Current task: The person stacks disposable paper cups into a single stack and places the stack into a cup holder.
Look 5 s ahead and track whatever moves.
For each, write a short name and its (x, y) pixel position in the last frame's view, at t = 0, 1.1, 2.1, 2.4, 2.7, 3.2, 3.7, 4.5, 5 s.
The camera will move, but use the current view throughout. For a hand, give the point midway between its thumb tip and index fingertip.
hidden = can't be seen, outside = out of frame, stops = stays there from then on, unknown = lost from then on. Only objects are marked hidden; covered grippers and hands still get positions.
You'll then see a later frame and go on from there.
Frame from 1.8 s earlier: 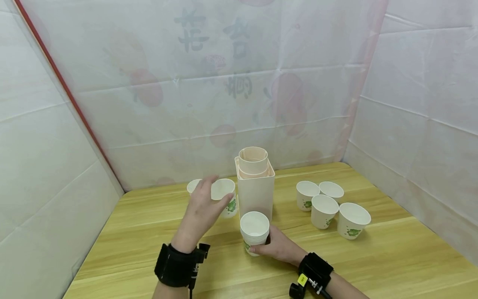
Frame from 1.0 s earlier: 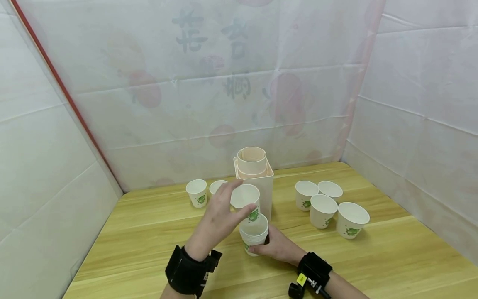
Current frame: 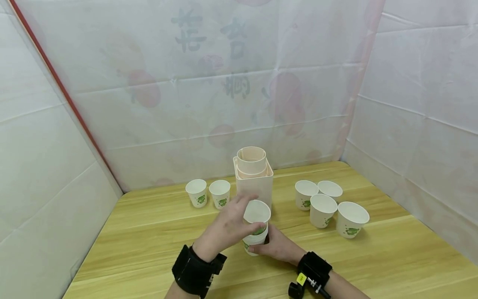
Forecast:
white paper cup with green print: (197, 194) (197, 194) (197, 194) (197, 194) (197, 194) (197, 192) (198, 192) (189, 188) (195, 178)
left hand: (264, 213) (262, 227) (206, 172) (191, 172) (185, 176) (192, 185) (195, 187) (183, 182) (189, 174)

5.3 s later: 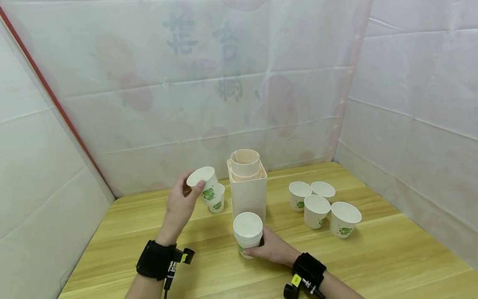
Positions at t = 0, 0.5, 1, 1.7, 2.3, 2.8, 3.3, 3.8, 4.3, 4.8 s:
white paper cup with green print: (205, 184) (234, 201) (244, 211) (248, 217) (249, 223) stops
left hand: (200, 179) (230, 192) (242, 202) (250, 211) (253, 222) (251, 227) (251, 227) (216, 200) (204, 183) (212, 192)

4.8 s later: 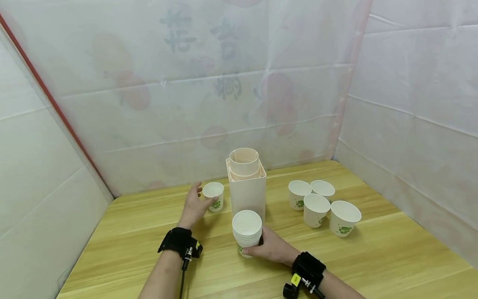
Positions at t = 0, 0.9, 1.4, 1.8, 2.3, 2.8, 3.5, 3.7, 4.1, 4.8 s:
white paper cup with green print: (214, 197) (212, 198) (206, 195) (204, 193) (211, 190) (237, 208) (246, 223) (246, 224) (246, 225) hidden
left hand: (211, 191) (212, 193) (206, 191) (202, 189) (209, 185) (238, 199) (252, 220) (252, 223) (250, 225) unknown

